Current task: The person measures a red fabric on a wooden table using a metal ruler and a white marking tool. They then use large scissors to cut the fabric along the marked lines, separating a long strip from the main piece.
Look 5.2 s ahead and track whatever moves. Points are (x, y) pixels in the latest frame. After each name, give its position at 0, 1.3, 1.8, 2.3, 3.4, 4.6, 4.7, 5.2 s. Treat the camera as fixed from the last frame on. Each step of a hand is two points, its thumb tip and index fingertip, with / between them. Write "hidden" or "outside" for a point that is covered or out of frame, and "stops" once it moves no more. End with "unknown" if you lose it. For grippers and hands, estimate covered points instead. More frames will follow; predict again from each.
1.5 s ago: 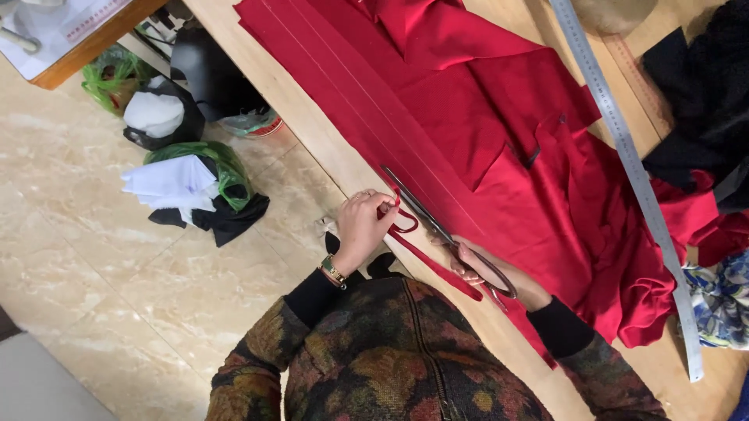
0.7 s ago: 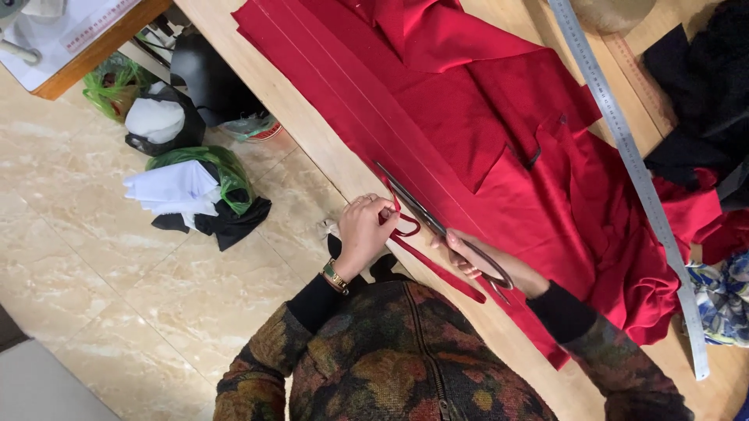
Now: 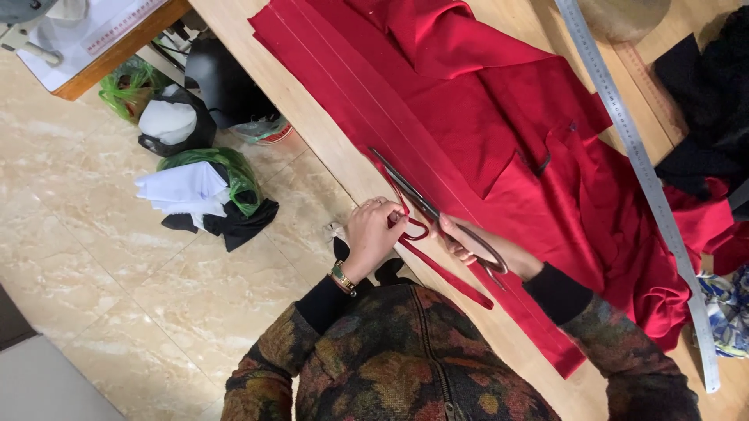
large tailor's scissors: (437, 216) (422, 202) (421, 200) (411, 191) (393, 173) (381, 156) (377, 150) (370, 142)
thin red fabric strip: (417, 250) (392, 225) (392, 219) (388, 215) (387, 207) (387, 200) stops
left hand: (407, 222)/(401, 219) (350, 157)/(341, 141) (361, 156)/(357, 152) (362, 151)/(358, 154) (358, 154)/(352, 153) (332, 115)/(327, 115) stops
right hand: (438, 216)/(429, 233) (425, 200)/(425, 223) (428, 200)/(423, 223) (416, 193)/(403, 208) (394, 171)/(397, 196) (380, 152)/(388, 178) (375, 148)/(382, 175) (369, 140)/(377, 166)

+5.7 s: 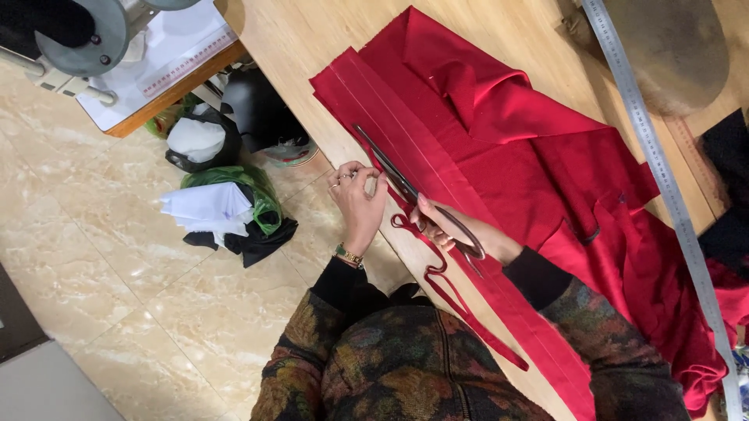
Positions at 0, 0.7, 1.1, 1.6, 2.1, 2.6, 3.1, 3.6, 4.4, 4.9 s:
large tailor's scissors: (414, 196) (404, 181) (403, 181) (391, 165) (383, 156) (380, 153) (368, 138) (431, 161) (512, 256) (496, 273)
thin red fabric strip: (435, 260) (436, 255) (433, 250) (430, 246) (426, 241) (424, 238) (424, 239) (434, 269) (327, 197) (245, 100)
left hand: (383, 177)/(379, 180) (385, 178)/(380, 179) (384, 179)/(379, 179) (385, 178)/(380, 180) (386, 179)/(381, 182) (387, 183)/(383, 184) (387, 185)/(383, 185) (430, 270)/(426, 269) (291, 195)/(277, 190) (246, 102)/(241, 93)
right hand: (419, 195)/(408, 216) (405, 181)/(401, 201) (404, 179)/(408, 204) (393, 165)/(399, 193) (381, 156)/(390, 186) (378, 154)/(388, 184) (368, 139)/(376, 174) (437, 172)/(432, 201) (532, 265)/(490, 272) (510, 288)/(472, 287)

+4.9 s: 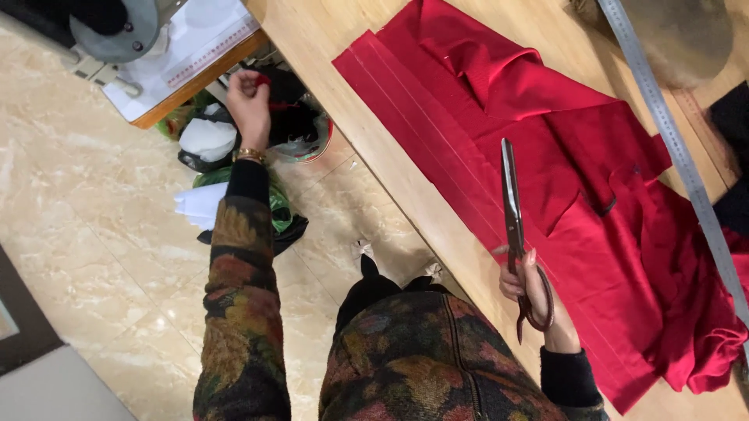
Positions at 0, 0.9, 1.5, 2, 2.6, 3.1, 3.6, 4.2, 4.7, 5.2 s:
large tailor's scissors: (516, 237) (508, 335) (611, 418) (623, 413) (523, 324) (499, 280) (515, 299) (636, 413) outside outside
left hand: (262, 85)/(257, 75) (447, 219)/(447, 185) (534, 342)/(553, 309) (555, 349)/(534, 318) (426, 220)/(409, 194) (412, 188)/(429, 166) (414, 184)/(429, 161) (552, 345)/(563, 310) outside/(626, 411) outside/(630, 411)
right hand: (531, 249)/(491, 255) (521, 361)/(500, 328) outside/(588, 395) outside/(590, 388) (561, 340)/(506, 316) (526, 282)/(492, 272) (549, 312)/(504, 297) outside outside outside

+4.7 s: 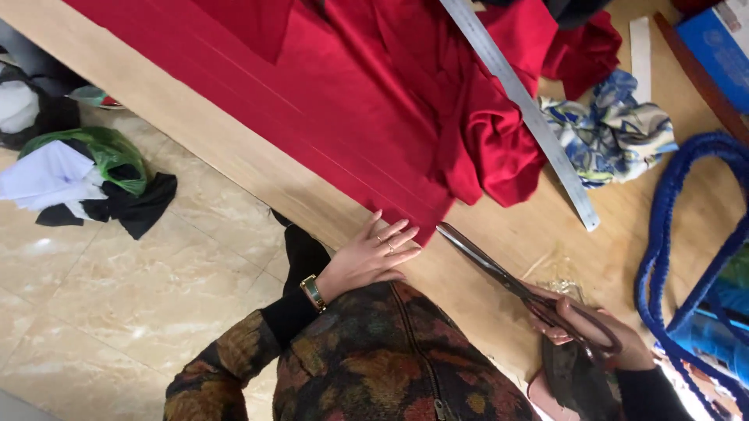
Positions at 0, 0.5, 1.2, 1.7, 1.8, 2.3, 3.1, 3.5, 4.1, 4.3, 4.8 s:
large tailor's scissors: (521, 290) (508, 272) (488, 262) (481, 259) (482, 260) (461, 248) (433, 227) (427, 222) (407, 209) (395, 199) (381, 190)
left hand: (405, 278)/(421, 246) (417, 286)/(429, 247) stops
right hand: (560, 299)/(527, 285) (542, 290)/(500, 265) (511, 282)/(475, 248) (495, 276)/(473, 250) (494, 273)/(474, 250) (465, 261)/(449, 252) (441, 237)/(427, 230) (429, 228)/(419, 231) (408, 214)/(420, 230) (397, 204)/(410, 218) (380, 192)/(391, 209)

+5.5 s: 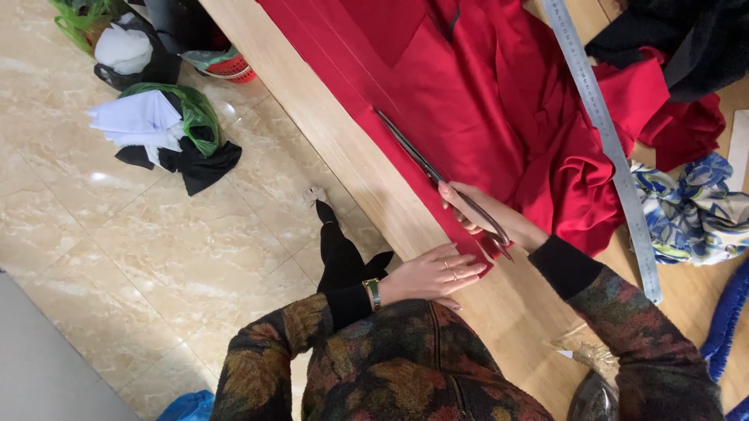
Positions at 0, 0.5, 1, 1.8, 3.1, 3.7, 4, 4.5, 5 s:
large tailor's scissors: (439, 181) (440, 184) (410, 149) (393, 128) (351, 77) (334, 53) (326, 46) (330, 49) (311, 27)
left hand: (465, 308)/(480, 276) (384, 165)/(374, 127) (374, 164)/(373, 128) (367, 167)/(372, 129) (357, 171)/(370, 135) (355, 170)/(368, 136) (353, 168)/(367, 136) (283, 38)/outside (277, 36)/(268, 8)
right hand: (440, 185)/(444, 205) (442, 185)/(449, 205) (409, 147)/(410, 173) (390, 131)/(396, 152) (350, 76)/(361, 105) (334, 56)/(345, 85) (326, 46)/(336, 78) (326, 51)/(340, 79) (306, 27)/(322, 61)

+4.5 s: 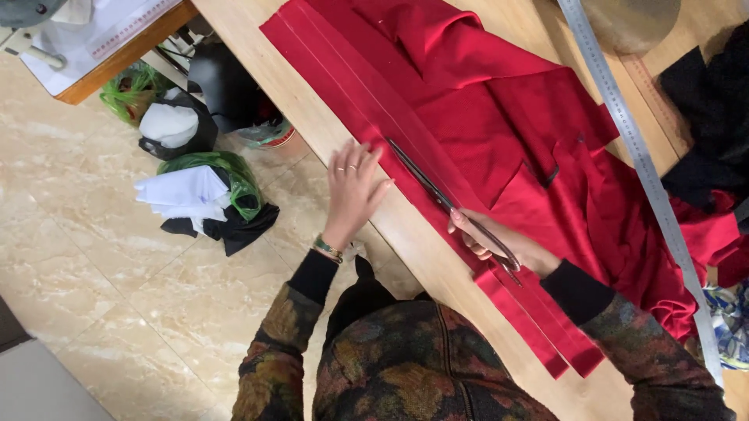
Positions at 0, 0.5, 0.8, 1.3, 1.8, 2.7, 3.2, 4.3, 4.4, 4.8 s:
large tailor's scissors: (449, 207) (433, 188) (429, 186) (420, 171) (409, 159) (378, 121) (367, 105) (351, 88) (349, 86) (342, 80)
left hand: (395, 185)/(388, 153) (389, 184)/(381, 159) (387, 183)/(382, 159) (388, 183)/(384, 158) (388, 182)/(384, 157) (387, 182)/(384, 158) (386, 181)/(383, 157) (310, 74)/(290, 49) (316, 73)/(289, 42) (319, 75)/(282, 41)
right hand: (450, 213)/(457, 231) (433, 195)/(439, 214) (429, 189)/(435, 210) (420, 175)/(425, 197) (408, 162)/(415, 188) (375, 120)/(385, 152) (359, 104)/(375, 138) (346, 88)/(362, 124) (346, 89)/(361, 124) (334, 80)/(352, 115)

